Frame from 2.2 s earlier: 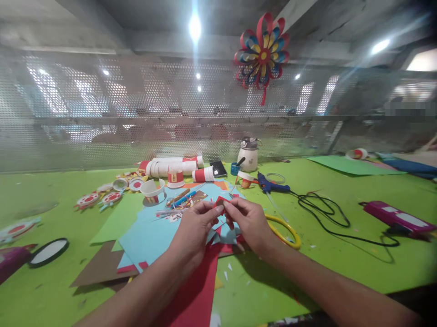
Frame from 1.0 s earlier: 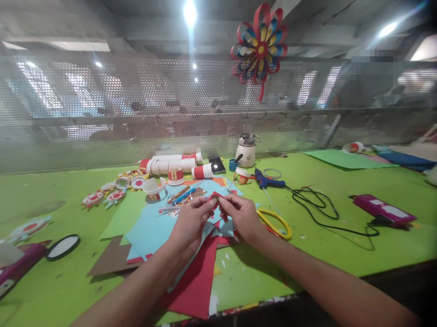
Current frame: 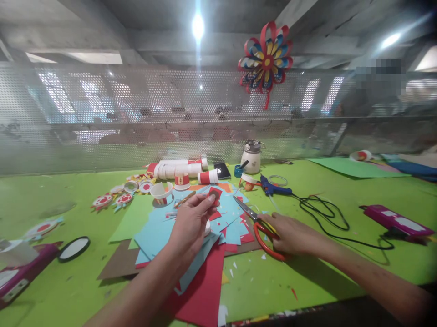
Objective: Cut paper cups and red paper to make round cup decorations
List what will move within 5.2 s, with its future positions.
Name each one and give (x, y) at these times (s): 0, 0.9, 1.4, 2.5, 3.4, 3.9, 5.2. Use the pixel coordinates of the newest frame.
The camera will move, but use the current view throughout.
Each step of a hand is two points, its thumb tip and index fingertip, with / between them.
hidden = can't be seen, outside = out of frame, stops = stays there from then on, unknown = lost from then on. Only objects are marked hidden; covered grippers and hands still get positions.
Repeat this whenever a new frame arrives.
small red paper piece: (214, 193) (209, 190) (217, 186) (220, 186) stops
large scissors with red and yellow handles: (259, 223) (253, 222) (243, 224) hidden (236, 220) stops
left hand: (216, 196)/(213, 199) (211, 191)/(209, 192) (220, 187)/(216, 187) (223, 186)/(222, 188) (224, 188)/(222, 191) (224, 188)/(221, 192) (224, 189)/(220, 194)
right hand: (276, 238)/(259, 221) (251, 222)/(248, 218) (235, 230)/(231, 218) unknown

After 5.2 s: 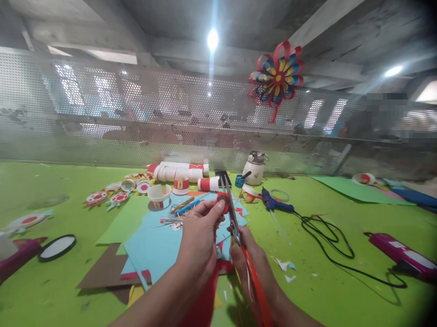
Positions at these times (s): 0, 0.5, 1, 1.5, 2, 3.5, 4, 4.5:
large scissors with red and yellow handles: (237, 237) (237, 238) (239, 238) (249, 234) (254, 236) (253, 240) stops
left hand: (227, 201)/(223, 206) (226, 202)/(223, 204) (226, 201)/(221, 204) (217, 197)/(213, 202) (220, 202)/(213, 204) (222, 204)/(217, 207) stops
right hand: (230, 242)/(226, 232) (231, 242)/(227, 234) (233, 241)/(229, 237) (246, 230)/(240, 243) (253, 240)/(241, 244) (251, 245)/(237, 240) (250, 246)/(238, 241) (248, 247)/(240, 244)

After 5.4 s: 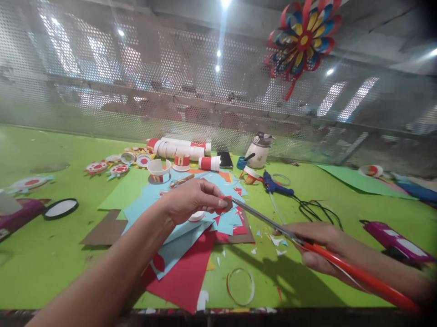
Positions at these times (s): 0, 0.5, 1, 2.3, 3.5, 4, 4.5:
small red paper piece: (227, 200) (230, 204) (231, 207) stops
large scissors with red and yellow handles: (277, 234) (298, 247) (302, 249) (306, 251) hidden hidden (297, 227)
left hand: (230, 206)/(223, 205) (234, 209)/(228, 211) (233, 213)/(229, 212) stops

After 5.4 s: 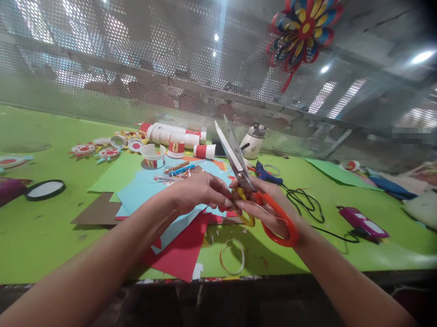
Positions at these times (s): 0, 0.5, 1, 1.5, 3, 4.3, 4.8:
small red paper piece: (232, 198) (237, 185) (238, 178) (237, 180) (235, 180) stops
large scissors with red and yellow handles: (250, 189) (268, 178) (271, 179) (268, 184) (281, 229) stops
left hand: (232, 207)/(231, 206) (234, 182)/(238, 186) (242, 182)/(237, 186) (242, 182)/(231, 192) (239, 184)/(228, 188) stops
right hand: (238, 203)/(231, 187) (246, 187)/(249, 175) (247, 184)/(253, 174) (245, 185)/(252, 177) (280, 240)/(269, 244) (279, 240)/(262, 234) (278, 240)/(268, 241)

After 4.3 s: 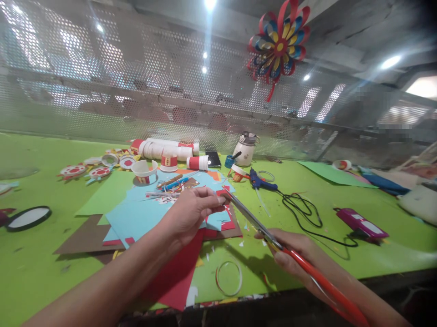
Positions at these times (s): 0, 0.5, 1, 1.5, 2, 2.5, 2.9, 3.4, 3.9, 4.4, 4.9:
large scissors with red and yellow handles: (277, 243) (275, 244) (274, 244) (274, 243) (274, 243) (273, 242) (272, 241) (270, 240) stops
right hand: (271, 254)/(257, 248) (270, 254)/(263, 254) (267, 254)/(266, 258) (267, 252)/(261, 254) (267, 252)/(267, 261) (266, 250)/(263, 256) (264, 250)/(263, 258) (264, 248)/(253, 247) (267, 247)/(254, 248) (265, 245)/(253, 249) (263, 245)/(252, 247)

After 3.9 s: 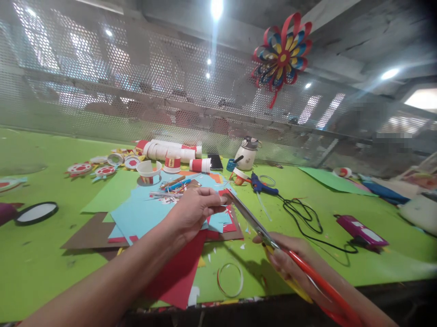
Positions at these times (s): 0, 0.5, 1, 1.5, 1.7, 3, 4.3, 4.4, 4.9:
small red paper piece: (225, 195) (224, 194) (224, 194) (226, 196) (231, 204) (233, 204) stops
large scissors with red and yellow handles: (272, 243) (271, 242) (270, 241) (275, 223) (270, 203) (253, 193) stops
left hand: (232, 198)/(219, 204) (231, 197)/(218, 203) (230, 197)/(218, 204) (231, 199)/(218, 204) (236, 208)/(226, 210) (230, 202)/(236, 205) (234, 219)/(234, 214) (232, 221)/(235, 214) (240, 209)/(235, 215)
right hand: (269, 248)/(255, 249) (267, 246)/(255, 250) (265, 246)/(254, 249) (267, 231)/(262, 229) (262, 213)/(254, 204) (240, 205)/(238, 191) stops

